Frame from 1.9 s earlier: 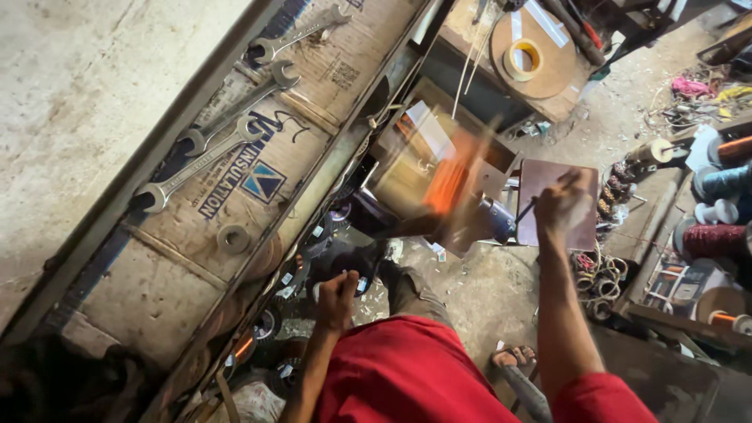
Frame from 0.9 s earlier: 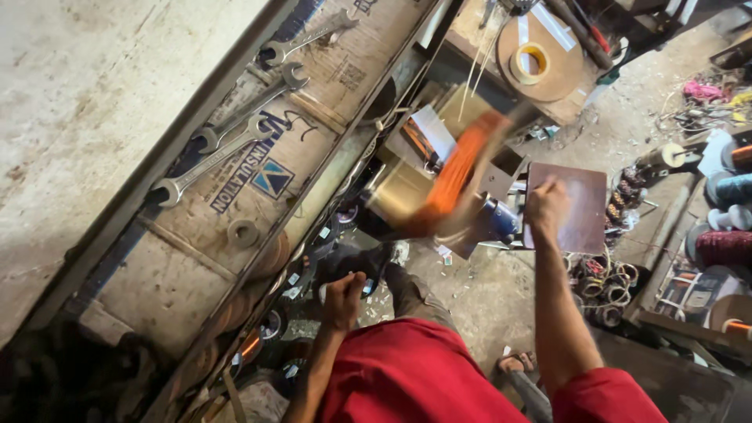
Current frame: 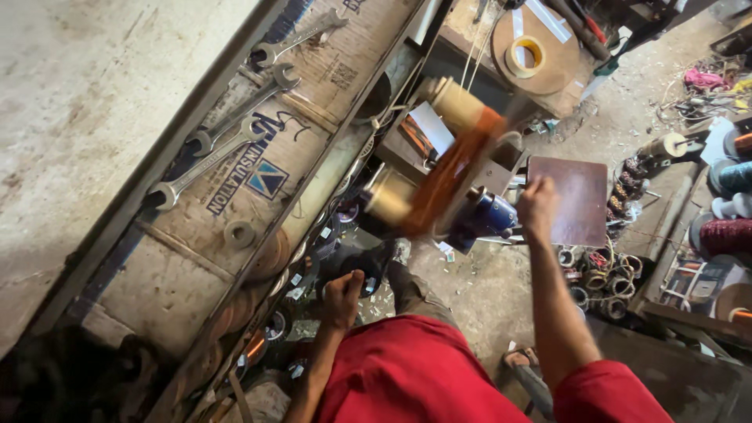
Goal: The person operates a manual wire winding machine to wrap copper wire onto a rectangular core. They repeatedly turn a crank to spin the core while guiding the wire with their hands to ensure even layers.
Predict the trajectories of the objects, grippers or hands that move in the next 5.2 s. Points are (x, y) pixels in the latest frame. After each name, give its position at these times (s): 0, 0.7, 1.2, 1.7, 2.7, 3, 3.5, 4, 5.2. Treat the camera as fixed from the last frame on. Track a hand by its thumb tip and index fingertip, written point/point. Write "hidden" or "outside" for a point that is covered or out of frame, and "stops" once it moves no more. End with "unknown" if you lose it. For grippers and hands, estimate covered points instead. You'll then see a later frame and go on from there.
wooden winding frame with copper coil: (454, 174) (456, 170) (459, 160) (459, 162) (458, 166) stops
dark metal crank handle: (521, 209) (533, 205) (499, 248) (518, 206) (494, 242) (529, 237) (492, 239) (534, 210) (501, 233)
right hand: (537, 175)/(532, 185) (575, 166)/(572, 170) (521, 250)/(527, 246) (525, 176)/(530, 179) (504, 229)/(502, 228) (579, 208)/(576, 209) (500, 224)/(501, 217) (598, 169)/(598, 171) (501, 223)/(500, 218)

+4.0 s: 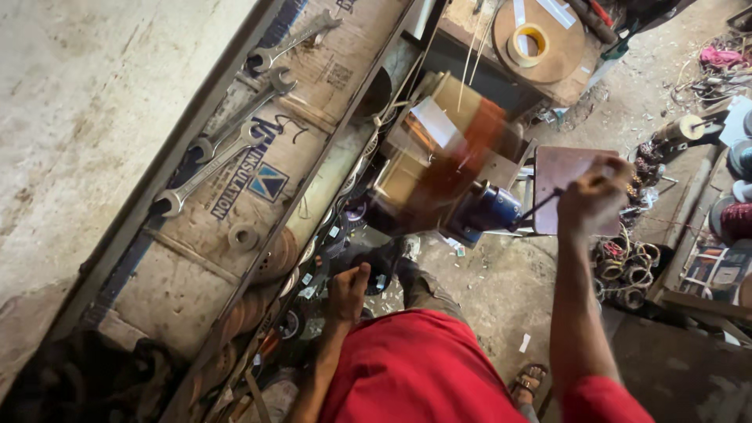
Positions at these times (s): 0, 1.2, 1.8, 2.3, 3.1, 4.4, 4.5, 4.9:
wooden winding frame with copper coil: (456, 165) (460, 165) (455, 166) (467, 166) (456, 173) (447, 193) (454, 187) (454, 187)
dark metal crank handle: (538, 206) (508, 230) (535, 199) (509, 253) (507, 228) (500, 251) stops
left hand: (365, 265)/(361, 288) (367, 265)/(362, 287) (368, 262)/(364, 284) (369, 262)/(365, 286) (371, 258)/(367, 281) (326, 312)/(327, 297) (333, 296)/(340, 279) (343, 313)/(342, 326)
right hand: (604, 160)/(604, 162) (508, 219)/(507, 214) (580, 153)/(578, 157) (533, 238)/(530, 238) (503, 214)/(517, 204) (329, 333)/(321, 326) (338, 348)/(330, 337) (356, 317)/(348, 300)

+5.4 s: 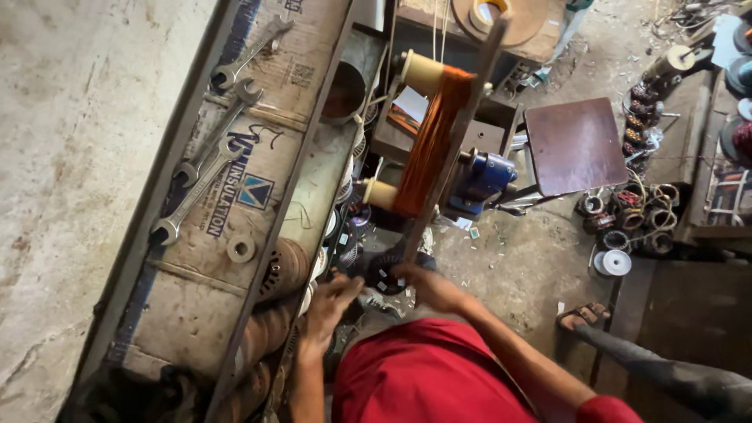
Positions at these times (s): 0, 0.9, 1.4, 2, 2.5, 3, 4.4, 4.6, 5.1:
wooden winding frame with copper coil: (435, 141) (443, 112) (469, 92) (450, 90) (460, 90) (467, 96) stops
left hand: (359, 284)/(358, 297) (356, 288)/(353, 303) (385, 239)/(387, 246) (390, 194)/(389, 186) (355, 73)/(340, 70) (347, 64)/(337, 51) (365, 78)/(364, 78) (363, 71)/(360, 72) (382, 59)/(373, 57)
right hand: (410, 285)/(390, 272) (440, 182)/(422, 188) (503, 118)/(514, 93) (482, 74)/(511, 43) (493, 62)/(514, 39) (485, 7)/(474, 19) (392, 65)/(389, 51) (423, 36)/(419, 32) (568, 16)/(561, 23)

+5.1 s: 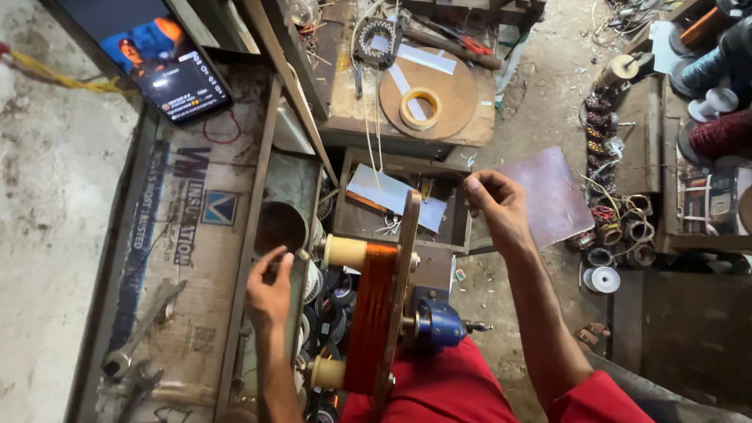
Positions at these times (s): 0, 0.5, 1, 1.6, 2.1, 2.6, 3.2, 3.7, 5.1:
short copper tie wire: (470, 188) (446, 282) (399, 332) (410, 325) (400, 328) (401, 330) (386, 325) (404, 307) (389, 311)
left hand: (291, 257)/(283, 249) (379, 325)/(365, 295) (376, 336)/(381, 330) (396, 334)/(394, 318) (384, 334)/(380, 316) (386, 337)/(383, 317) (345, 319)/(344, 308) (382, 310)/(371, 281) (373, 296)/(379, 282)
right hand: (472, 181)/(468, 184) (452, 283)/(449, 281) (416, 333)/(418, 332) (422, 327)/(421, 327) (415, 335)/(406, 322) (417, 337)/(408, 324) (422, 337)/(423, 324) (446, 331)/(446, 325) (395, 328)/(406, 324)

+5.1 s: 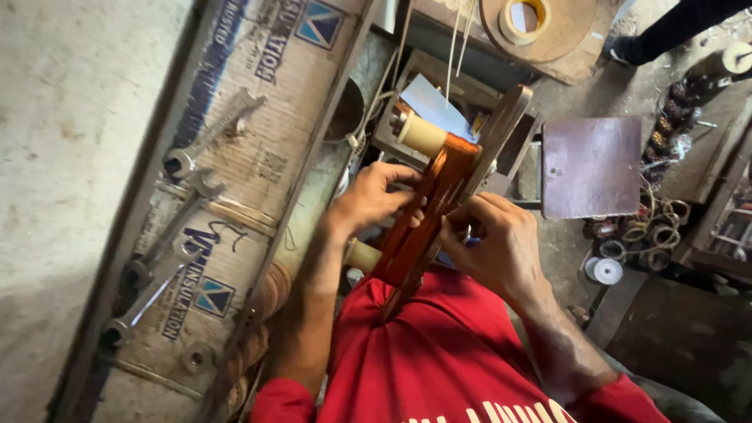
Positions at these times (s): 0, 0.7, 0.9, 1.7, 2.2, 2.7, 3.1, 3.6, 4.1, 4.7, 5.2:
short copper tie wire: (437, 213) (432, 196) (427, 195) (428, 193) (435, 190) (438, 204) (429, 201) hidden hidden hidden hidden
left hand: (421, 196)/(429, 186) (424, 202)/(431, 191) (428, 201)/(426, 183) (416, 189)/(418, 188) (419, 190)/(421, 174) (428, 218)/(434, 211) (422, 199)/(422, 195) (444, 227)/(443, 196) (370, 265)/(368, 237) (374, 278)/(381, 274) (374, 275)/(389, 269)
right hand: (445, 225)/(459, 224) (441, 198)/(438, 187) (431, 199)/(428, 188) (440, 197)/(438, 189) (436, 207)/(440, 186) (442, 188)/(436, 174) (433, 213)/(436, 201) (459, 190)/(469, 168) (439, 140)/(440, 130) (448, 141)/(445, 134) (474, 153)/(466, 129)

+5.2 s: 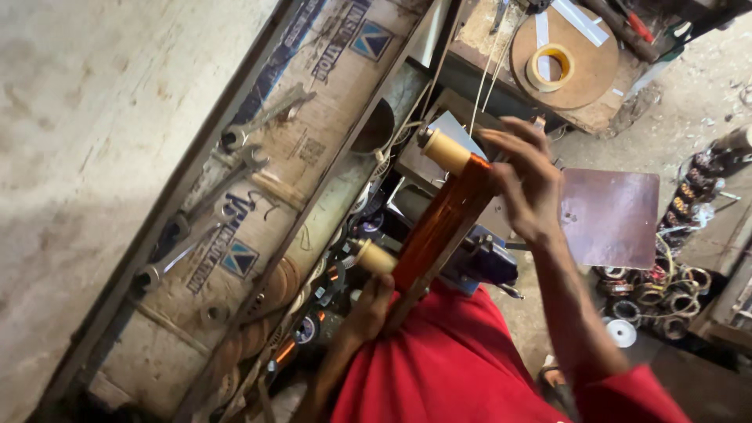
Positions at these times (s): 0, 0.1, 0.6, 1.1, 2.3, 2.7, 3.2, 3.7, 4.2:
wooden winding frame with copper coil: (447, 226) (446, 223) (442, 245) (456, 220) (448, 236) (458, 225) (468, 206) (453, 233) (476, 218)
dark metal crank handle: (510, 290) (510, 290) (499, 308) (486, 305) (493, 325) (524, 292) (518, 270) (494, 336) (530, 270)
left hand: (385, 279)/(399, 278) (388, 278)/(397, 279) (392, 290)/(398, 303) (351, 327)/(358, 328) (347, 340)/(347, 354) (349, 337)/(346, 351) (349, 329)/(345, 346) stops
right hand: (498, 165)/(493, 144) (563, 190)/(554, 168) (491, 302)/(506, 284) (475, 288)/(495, 275) (531, 295)/(528, 317) (570, 226)/(555, 246) (517, 242)/(521, 244) (535, 306)/(540, 301) (565, 212)/(556, 230)

